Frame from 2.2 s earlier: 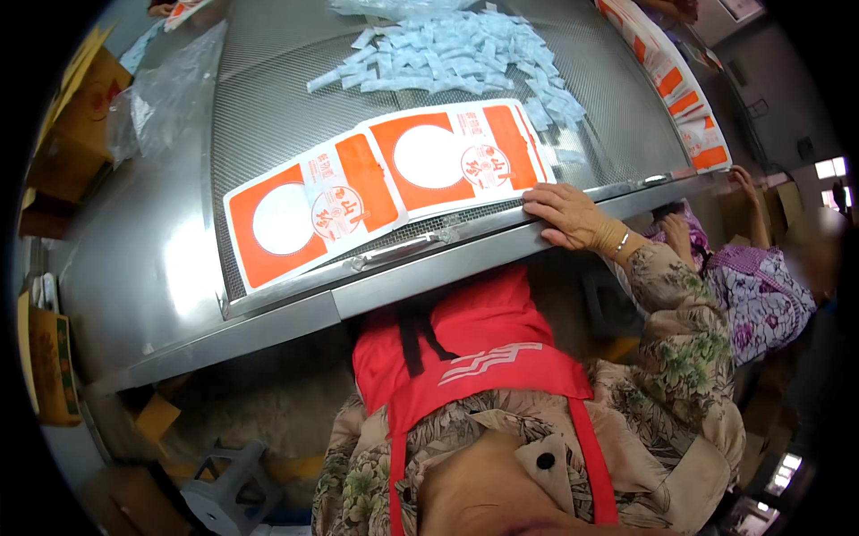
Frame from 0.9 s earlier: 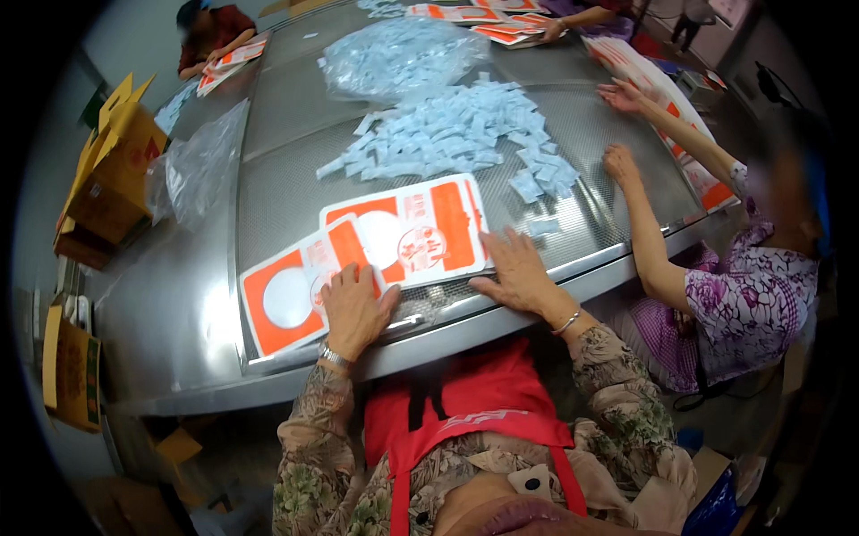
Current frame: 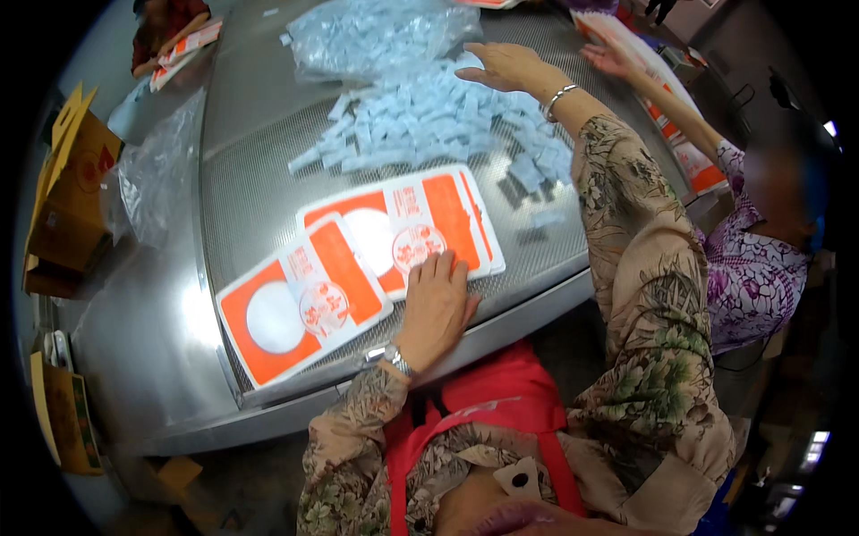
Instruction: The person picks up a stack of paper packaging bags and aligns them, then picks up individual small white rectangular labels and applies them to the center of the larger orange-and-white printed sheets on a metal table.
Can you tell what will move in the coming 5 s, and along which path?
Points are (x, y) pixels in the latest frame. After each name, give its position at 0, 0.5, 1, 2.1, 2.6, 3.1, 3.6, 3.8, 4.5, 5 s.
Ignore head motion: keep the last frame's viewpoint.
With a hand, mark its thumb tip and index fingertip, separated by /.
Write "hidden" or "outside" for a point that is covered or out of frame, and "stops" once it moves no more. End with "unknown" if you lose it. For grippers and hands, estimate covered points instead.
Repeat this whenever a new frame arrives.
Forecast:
orange-and-white printed bag: (399, 230) (399, 230) (399, 230) (396, 240) (387, 264) (405, 257) (418, 262) (413, 258) (413, 264) (409, 250)
pile of small pale sachets: (423, 121) (429, 116) (488, 122) (420, 129) stops
left hand: (476, 298)/(467, 263) (478, 300)/(466, 267) (474, 286)/(464, 263) (481, 228)/(443, 217) (470, 226)/(453, 225) (474, 238)/(442, 237) (457, 233)/(429, 240) (441, 232)/(421, 246) (428, 235)/(430, 255) (416, 243)/(417, 264)
right hand: (464, 75)/(471, 42) (422, 136)/(426, 105) (523, 160)/(526, 149) (486, 226)/(491, 200) (355, 226)/(356, 202) (460, 168)/(445, 167) (479, 253)/(476, 244) (464, 244)/(468, 229) (441, 261)/(454, 266) (419, 261)/(441, 267)

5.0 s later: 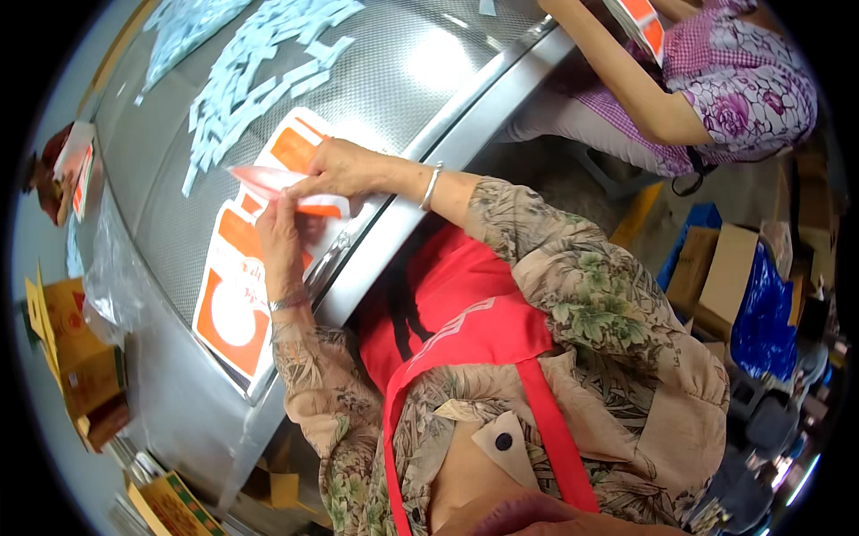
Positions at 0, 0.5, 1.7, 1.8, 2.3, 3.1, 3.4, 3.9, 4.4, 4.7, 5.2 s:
orange-and-white printed bag: (275, 198) (273, 192) (286, 192) (276, 204) (255, 203) (233, 231) (252, 227) (253, 238) hidden hidden hidden
orange-and-white printed bag: (298, 141) (298, 141) (298, 141) (298, 141) (298, 141) (298, 141) (307, 181) (294, 186) (290, 182) (292, 199) (298, 202)
small pale sachet: hidden hidden (255, 93) (238, 162) hidden hidden hidden hidden hidden hidden hidden
left hand: (285, 187)/(307, 202) (298, 199)/(313, 216) (310, 179)/(329, 202) (294, 188)/(318, 204) (288, 202)/(310, 211) (290, 213)/(290, 228) (275, 206)/(286, 227) (266, 214)/(288, 235) (268, 201)/(290, 229) (247, 190)/(270, 213) (257, 180)/(275, 179)
right hand: (293, 202)/(330, 190) (329, 163)/(337, 167) (259, 96)/(270, 89) (235, 158)/(245, 161) (288, 190)/(292, 172) (248, 240)/(251, 209) (330, 138)/(336, 122) (318, 161)/(313, 136) (270, 135)/(287, 138) (267, 183)/(287, 167) (280, 177)/(300, 170)

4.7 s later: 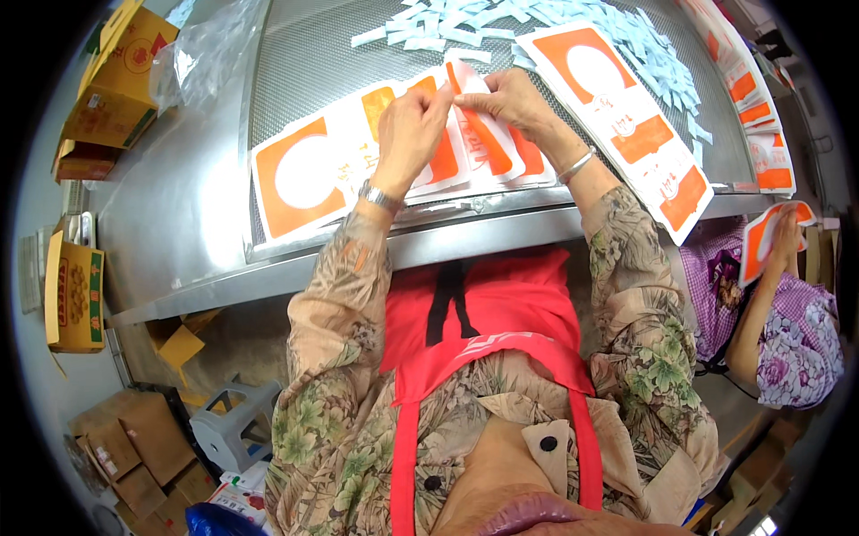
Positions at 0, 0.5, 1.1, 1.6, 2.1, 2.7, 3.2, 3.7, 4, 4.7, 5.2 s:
orange-and-white printed bag: (470, 134) (471, 140) (474, 131) (463, 141) (470, 134) (459, 135) (443, 138) (412, 147) (410, 144) hidden hidden
orange-and-white printed bag: hidden hidden hidden (522, 113) (522, 113) (522, 113) (522, 113) (496, 128) (494, 133) (503, 131) (485, 119)
small pale sachet: hidden (473, 55) (473, 55) (473, 55) (484, 78) hidden hidden hidden hidden hidden hidden
left hand: (445, 92)/(435, 125) (453, 92)/(461, 105) (469, 117)/(453, 137) (458, 137)/(451, 152) (484, 125)/(465, 148) (460, 129)/(452, 147) (484, 95)/(477, 80) (439, 113)/(438, 97) (468, 107)/(458, 104) (489, 113)/(481, 136) (471, 115)/(465, 136)
right hand: (457, 103)/(476, 107) (472, 109)/(485, 119) (478, 118)/(479, 81) (477, 63)/(478, 52) (490, 91)/(489, 93) (478, 147)/(470, 115) (464, 152)/(449, 145) (515, 119)/(528, 110) (517, 125)/(535, 109) (501, 134)/(516, 149) (516, 88)/(532, 95)

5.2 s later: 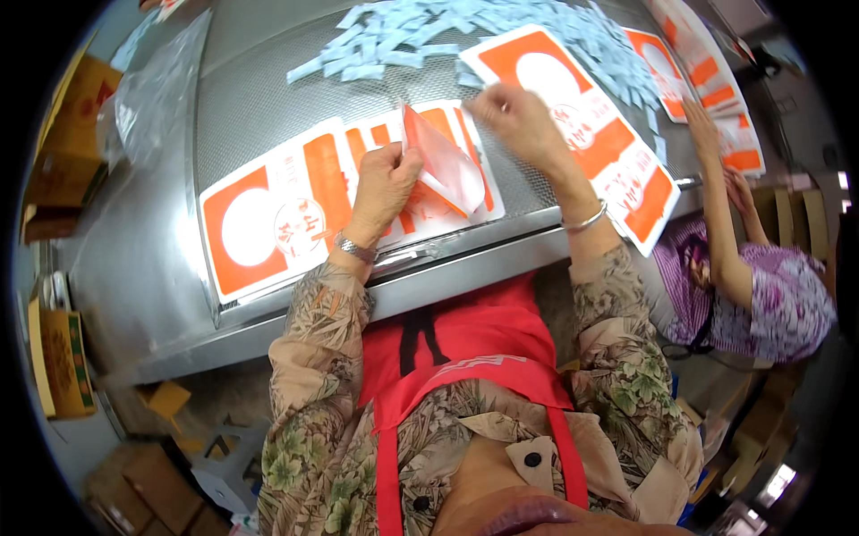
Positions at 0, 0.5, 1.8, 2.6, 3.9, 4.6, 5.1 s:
orange-and-white printed bag: (427, 167) (409, 161) (393, 204) (401, 177) hidden hidden hidden
orange-and-white printed bag: hidden (441, 139) (441, 139) (441, 139) (413, 169) (397, 173) (385, 180)
small pale sachet: (439, 50) (396, 51) hidden hidden hidden hidden hidden
small pale sachet: hidden hidden hidden hidden hidden (429, 53) (355, 65)
left hand: (415, 151)/(412, 173) (419, 164)/(423, 174) (408, 156)/(403, 174) (399, 156)/(399, 174) (429, 137)/(413, 166) (401, 165)/(404, 183) (402, 164)/(405, 190)
right hand: (460, 114)/(478, 117) (403, 64)/(418, 56) (392, 199)/(401, 161) (406, 207)/(409, 168) (421, 187)/(451, 191) (426, 115)/(439, 109) (383, 81)/(387, 87)

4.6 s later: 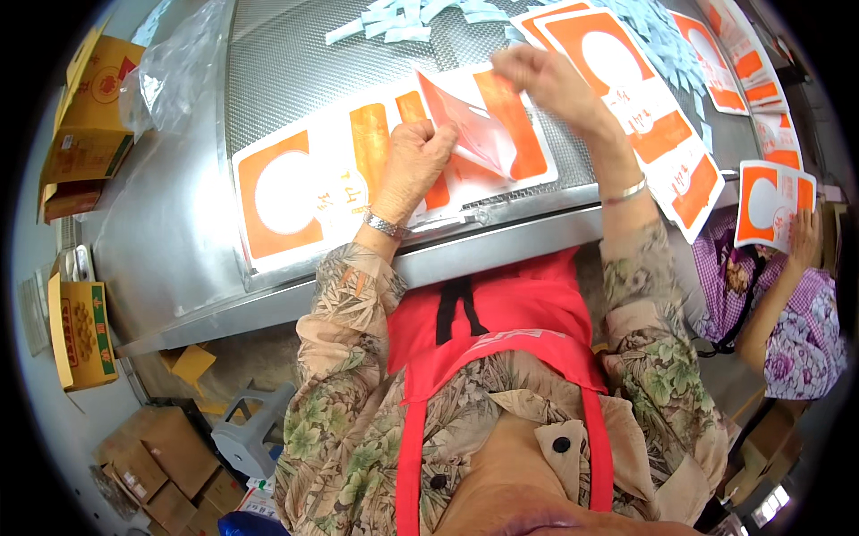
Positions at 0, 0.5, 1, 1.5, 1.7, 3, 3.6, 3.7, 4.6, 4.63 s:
orange-and-white printed bag: (450, 134) (439, 141) (460, 141) (440, 148) (439, 150) hidden hidden hidden hidden hidden
orange-and-white printed bag: (507, 123) (507, 123) (507, 123) (507, 123) (507, 123) (457, 141) (466, 134) (466, 134) (457, 131) (444, 132)
small pale sachet: (486, 16) (409, 21) hidden hidden hidden hidden hidden hidden hidden hidden
left hand: (452, 127)/(454, 146) (455, 126)/(455, 153) (444, 116)/(442, 142) (440, 129)/(435, 148) (496, 122)/(480, 127) (454, 105)/(457, 128) (461, 114)/(454, 146) (460, 113)/(453, 146) (476, 120)/(472, 139) (467, 116)/(465, 138)
right hand: (483, 77)/(494, 74) (440, 40)/(442, 46) (475, 138)/(490, 105) (461, 135)/(460, 102) (433, 136)/(425, 121) (474, 130)/(500, 142) (498, 21)/(501, 21) (499, 25)/(499, 27) (468, 112)/(483, 61) (467, 113)/(471, 71)

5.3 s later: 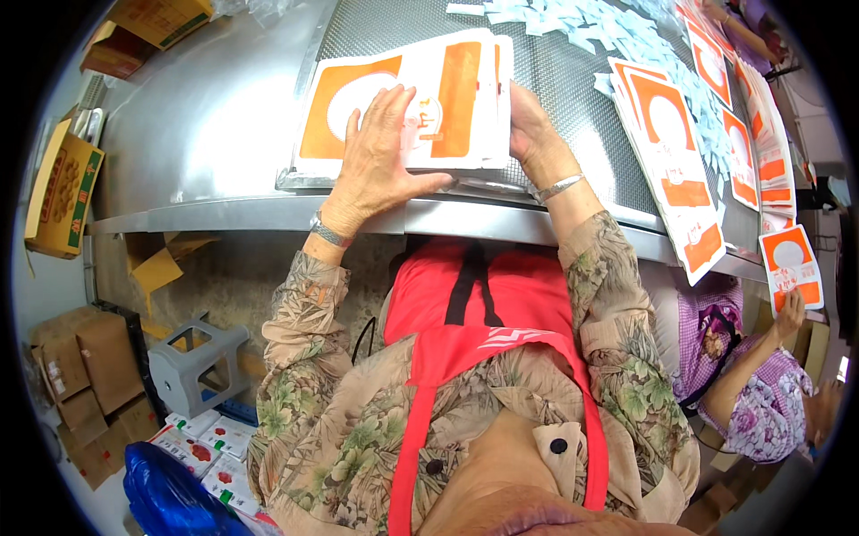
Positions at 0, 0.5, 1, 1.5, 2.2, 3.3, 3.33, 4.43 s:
stack of orange-and-white bags: (409, 107) (376, 38) (454, 34) outside (501, 70) (222, 148) (221, 148) (271, 122)
left hand: (441, 173)/(409, 88) (362, 86)/(357, 59) (402, 102)/(383, 61) (396, 65)/(376, 29) (425, 94)/(418, 59) (240, 154)/(245, 142) (238, 155)/(243, 142) (489, 173)/(484, 173)
right hand: (486, 73)/(457, 79) (486, 28)/(490, 4) (516, 59)/outside (544, 47)/outside (536, 81)/(542, 55) (532, 138)/(525, 134) (531, 139)/(524, 135) (643, 170)/(679, 148)

